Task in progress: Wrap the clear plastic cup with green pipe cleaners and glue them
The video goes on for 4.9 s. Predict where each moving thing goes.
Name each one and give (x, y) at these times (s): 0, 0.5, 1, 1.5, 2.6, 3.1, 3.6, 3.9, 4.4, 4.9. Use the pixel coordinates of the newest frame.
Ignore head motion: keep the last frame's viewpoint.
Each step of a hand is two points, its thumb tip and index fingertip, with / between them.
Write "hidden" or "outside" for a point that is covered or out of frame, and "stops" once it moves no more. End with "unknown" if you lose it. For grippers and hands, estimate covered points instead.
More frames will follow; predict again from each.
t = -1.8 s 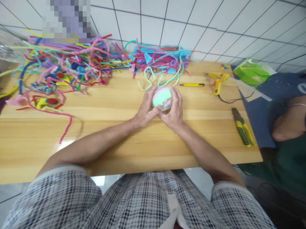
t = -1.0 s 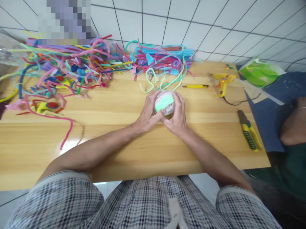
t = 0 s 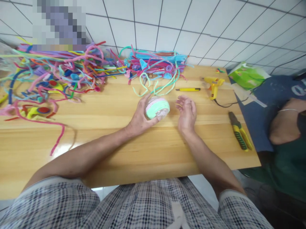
clear plastic cup wrapped in green and pink pipe cleaners: (158, 109) (158, 109) (153, 105) (158, 110) (159, 115) stops
light green pipe cleaner: hidden hidden hidden hidden hidden (167, 69) (205, 43) (228, 26) (174, 88) (207, 114)
left hand: (161, 120)/(151, 95) (160, 117)/(153, 95) (140, 91)/(161, 100) (157, 113)/(157, 98) (140, 101)/(148, 96) (139, 99)/(149, 97) (139, 98)/(149, 98) (139, 99)/(149, 99) (150, 107)/(151, 98) (171, 132)/(166, 125)
right hand: (187, 99)/(180, 98) (179, 101)/(175, 101) (171, 105)/(169, 104) (173, 104)/(170, 103) (163, 91)/(158, 91) (168, 66)/(169, 68) (212, 25)/(217, 23) outside (180, 85)/(176, 89) (178, 121)/(170, 124)

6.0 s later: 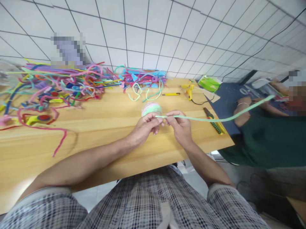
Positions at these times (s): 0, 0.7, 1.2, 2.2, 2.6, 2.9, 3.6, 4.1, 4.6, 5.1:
light green pipe cleaner: (210, 120) (187, 69) (200, 66) (183, 56) (176, 52) (186, 53) (155, 79) (162, 89) (165, 89) (164, 84)
left hand: (166, 118)/(160, 122) (167, 91)/(156, 96) (161, 82)/(160, 93) (167, 83)/(161, 92) (165, 92)/(160, 101) (165, 96)/(161, 97) (159, 75)/(153, 86) (164, 88)/(155, 96) (166, 89)/(160, 98) (161, 96)/(159, 98)
right hand: (166, 115)/(165, 117) (162, 74)/(159, 87) (161, 76)/(159, 86) (164, 72)/(162, 86) (171, 67)/(166, 80) (175, 66)/(172, 79) (157, 85)/(160, 96) (158, 77)/(163, 91) (164, 72)/(167, 88) (164, 73)/(168, 89)

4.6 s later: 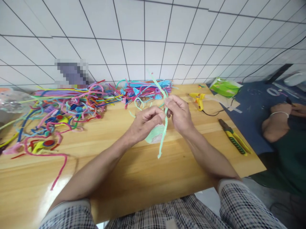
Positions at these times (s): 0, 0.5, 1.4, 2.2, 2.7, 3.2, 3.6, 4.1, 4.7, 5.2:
light green pipe cleaner: (166, 113) (166, 105) (157, 107) (153, 104) (110, 90) (46, 61) (88, 75) (101, 79) (105, 80) (119, 84)
small metal scissors: hidden hidden hidden hidden hidden hidden hidden hidden (153, 98) (155, 87)
left hand: (167, 115)/(160, 122) (163, 118)/(161, 121) (161, 109)/(156, 118) (160, 111)/(149, 110) (115, 70)/(106, 87) (21, 50)/(44, 74) (81, 61)/(88, 72) (99, 68)/(100, 77) (105, 71)/(108, 80) (132, 82)/(127, 93)
right hand: (163, 94)/(169, 109) (163, 96)/(170, 110) (153, 106)/(161, 111) (177, 126)/(177, 129) (185, 112)/(186, 118) (185, 113)/(185, 130) (151, 99)/(147, 100) (147, 100)/(145, 101) (153, 102)/(153, 102) (152, 87)/(160, 90)

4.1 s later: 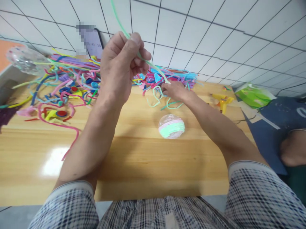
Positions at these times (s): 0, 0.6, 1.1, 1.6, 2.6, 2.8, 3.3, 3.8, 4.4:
light green pipe cleaner: (136, 51) (140, 54) (154, 63) (170, 68) (166, 71) (169, 72) (173, 75) (175, 80) (173, 82)
small metal scissors: hidden (172, 90) (188, 77) (187, 101) (192, 97) (189, 97) (185, 99) stops
left hand: (136, 35)/(138, 47) (142, 42)/(144, 55) (171, 64)/(158, 77) (199, 87)/(179, 94) (192, 85)/(178, 87) (192, 89)/(179, 88) (192, 89)/(176, 92) (193, 93)/(179, 94) (192, 96)/(176, 93)
right hand: (165, 91)/(162, 91) (172, 94)/(172, 94) (186, 76)/(192, 82) (200, 94)/(186, 99) (184, 103)/(190, 94) (182, 104)/(190, 96) (181, 108)/(186, 101) (183, 110)/(184, 104) (183, 111)/(184, 105)

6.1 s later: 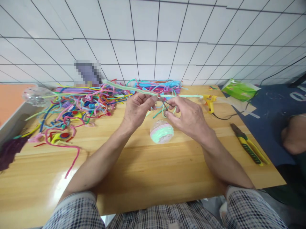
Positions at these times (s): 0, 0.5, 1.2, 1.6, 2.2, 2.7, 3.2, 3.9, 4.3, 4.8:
small metal scissors: (165, 106) (165, 106) (165, 106) (166, 106) (165, 107) (165, 108) (165, 108) (167, 107) (167, 107) (172, 104)
left hand: (163, 95)/(158, 101) (163, 96)/(158, 102) (164, 97)/(159, 102) (166, 99)/(157, 104) (166, 101)/(158, 105) (167, 103)/(160, 106) (167, 102)/(159, 106) (168, 103)/(160, 108) (168, 102)/(159, 108) (152, 102)/(151, 104)
right hand: (166, 112)/(166, 108) (166, 112)/(166, 108) (166, 112)/(166, 108) (168, 112)/(166, 109) (166, 113)/(166, 109) (166, 115)/(165, 108) (167, 115)/(167, 110) (170, 114)/(167, 111) (170, 112)/(168, 110) (166, 112)/(173, 107)

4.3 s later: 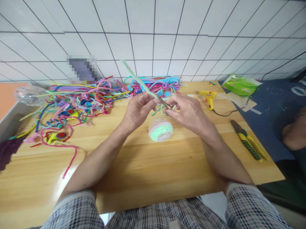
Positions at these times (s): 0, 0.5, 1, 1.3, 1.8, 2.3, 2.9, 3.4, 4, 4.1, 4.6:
light green pipe cleaner: (152, 94) (147, 91) (143, 89) (144, 90) (154, 95) (153, 92) (146, 93) (152, 98) (145, 92) (145, 92) (144, 87)
small metal scissors: (165, 104) (170, 101) (185, 107) (185, 110) (185, 110) (185, 110) (178, 107) (163, 112) (166, 106) stops
left hand: (166, 99)/(157, 105) (150, 99)/(148, 102) (147, 97)/(146, 99) (150, 98)/(148, 101) (160, 103)/(158, 107) (159, 100)/(153, 106) (151, 99)/(147, 99) (167, 104)/(157, 104) (159, 92)/(150, 97) (151, 89)/(146, 94) (154, 90)/(147, 94)
right hand: (168, 110)/(166, 107) (164, 110)/(172, 104) (186, 110)/(186, 109) (183, 106)/(184, 104) (164, 103)/(161, 101) (182, 96)/(180, 98) (177, 104)/(177, 107) (160, 110)/(165, 111) (165, 112)/(163, 108) (164, 113)/(164, 107) (163, 113)/(163, 106)

